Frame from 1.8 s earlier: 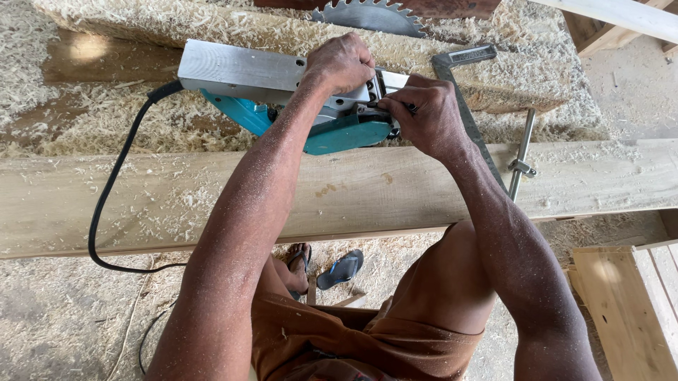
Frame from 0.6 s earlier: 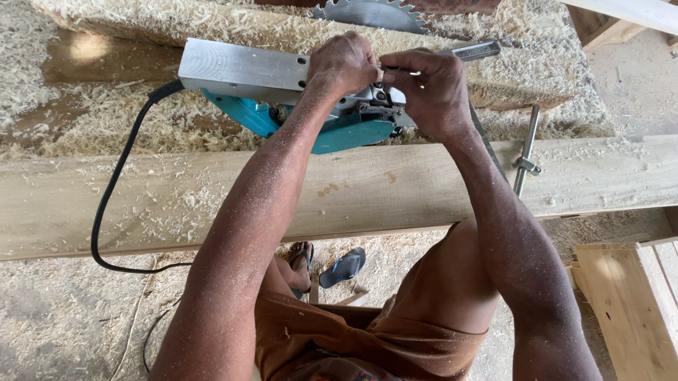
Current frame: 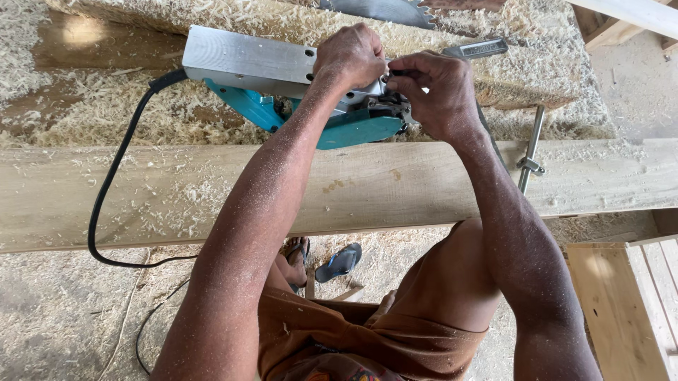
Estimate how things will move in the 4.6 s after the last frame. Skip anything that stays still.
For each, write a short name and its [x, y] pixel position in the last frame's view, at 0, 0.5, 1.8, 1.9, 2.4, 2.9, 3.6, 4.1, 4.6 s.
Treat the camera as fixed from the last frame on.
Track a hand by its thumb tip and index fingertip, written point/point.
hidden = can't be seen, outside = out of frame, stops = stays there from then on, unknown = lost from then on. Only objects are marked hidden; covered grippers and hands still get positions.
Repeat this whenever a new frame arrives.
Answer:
steel try square: [480, 114] [480, 114] [480, 114] [480, 114] [480, 114] [480, 114] [480, 114] [522, 80] [452, 51]
small metal socket: [392, 73] [406, 58] [390, 47] [390, 48] [391, 63] [388, 64] hidden hidden hidden
left hand: [372, 68]/[378, 66] [367, 63]/[374, 69] [368, 56]/[373, 45] [368, 57]/[374, 48] [368, 64]/[374, 64] [367, 62]/[372, 66] [385, 57]/[377, 57] [395, 33]/[387, 29] [379, 36]/[378, 7]
right hand: [392, 80]/[392, 70] [402, 63]/[401, 52] [389, 49]/[386, 40] [391, 45]/[387, 38] [396, 60]/[384, 57] [392, 61]/[385, 56] [505, 50]/[491, 64] [462, 91]/[473, 89] [417, 56]/[417, 63]

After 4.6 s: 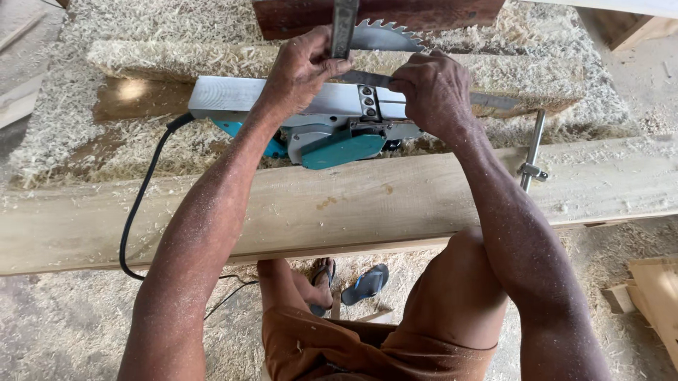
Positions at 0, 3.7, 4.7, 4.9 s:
steel try square: [371, 79] [327, 90] [327, 66] [327, 66]
left hand: [351, 68]/[348, 43] [274, 80]/[272, 59] [289, 54]/[287, 27] [292, 53]/[291, 29]
right hand: [395, 80]/[397, 86] [339, 149]/[336, 133] [347, 135]/[349, 119] [347, 135]/[348, 119]

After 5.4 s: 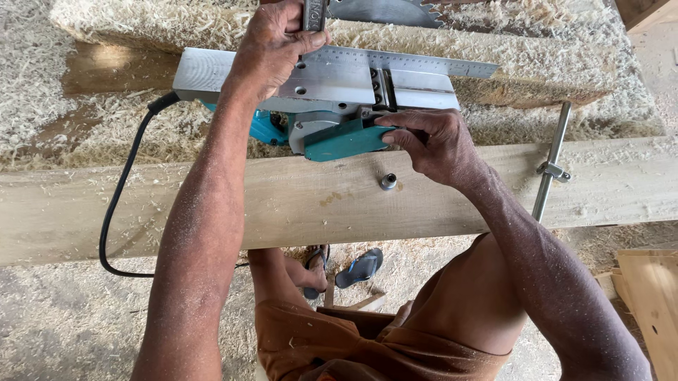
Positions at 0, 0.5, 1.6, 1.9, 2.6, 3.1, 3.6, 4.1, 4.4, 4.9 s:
steel try square: [363, 58] [363, 57] [361, 57] [362, 59] [368, 90] stops
left hand: [324, 39]/[323, 23] [325, 38]/[324, 24] [324, 41]/[325, 24] [325, 41]/[324, 27] [326, 71]/[320, 62] stops

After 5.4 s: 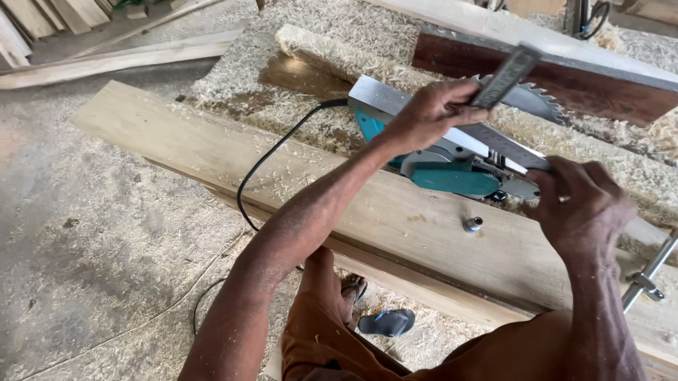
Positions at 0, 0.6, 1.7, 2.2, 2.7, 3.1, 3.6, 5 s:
steel try square: [487, 135] [602, 195] [577, 239] [577, 239] [577, 239] [577, 239] [589, 199] [482, 150]
small metal socket: [472, 224] [472, 224] [560, 156] [541, 147] [533, 167] [511, 236] [502, 243] [502, 243]
left hand: [479, 117]/[486, 104] [446, 186]/[453, 175] [481, 193]/[490, 179] [471, 187]/[490, 179] [478, 188]/[492, 174] [479, 192]/[486, 179] [465, 194]/[464, 187] [457, 129]/[450, 122]
right hand: [541, 168]/[551, 165] [600, 219]/[605, 217] [561, 160]/[561, 156] [540, 151]/[546, 142] [543, 157]/[538, 159] [496, 238]/[503, 229] [560, 214]/[578, 227] [519, 166]/[518, 169]

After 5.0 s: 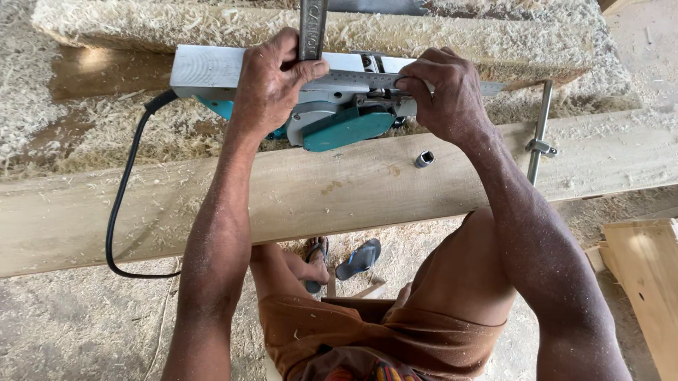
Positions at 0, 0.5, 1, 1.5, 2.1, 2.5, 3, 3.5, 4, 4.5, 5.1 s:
steel try square: [360, 80] [362, 79] [361, 76] [361, 75] [360, 73] [363, 74] [357, 37] [353, 45] stops
left hand: [324, 66]/[313, 60] [324, 64]/[316, 58] [323, 63]/[314, 58] [321, 63]/[311, 61] [321, 62]/[311, 58] [323, 63]/[313, 59] [317, 24]/[309, 17] [311, 30]/[303, 19] [316, 34]/[309, 20] stops
right hand: [403, 79]/[404, 82] [393, 116]/[397, 107] [387, 125]/[383, 106] stops

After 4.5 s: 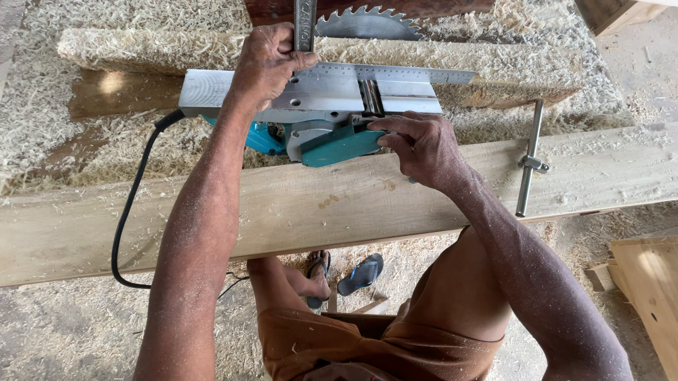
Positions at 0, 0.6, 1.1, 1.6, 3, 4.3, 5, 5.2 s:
steel try square: [350, 72] [350, 71] [385, 80] [473, 96] [452, 44] stops
small metal socket: [412, 180] [412, 180] [412, 180] [412, 180] [372, 84] [382, 81] [381, 95] [380, 95]
left hand: [316, 60]/[312, 45] [316, 60]/[311, 47] [345, 58]/[339, 53] [378, 136]/[371, 127] [363, 141]/[378, 127] stops
right hand: [383, 139]/[373, 126] [382, 143]/[377, 127] [421, 101]/[435, 60] [472, 113]/[484, 122] [371, 77]/[367, 76] [376, 87]/[375, 78] [383, 89]/[373, 85] [385, 90]/[376, 86]

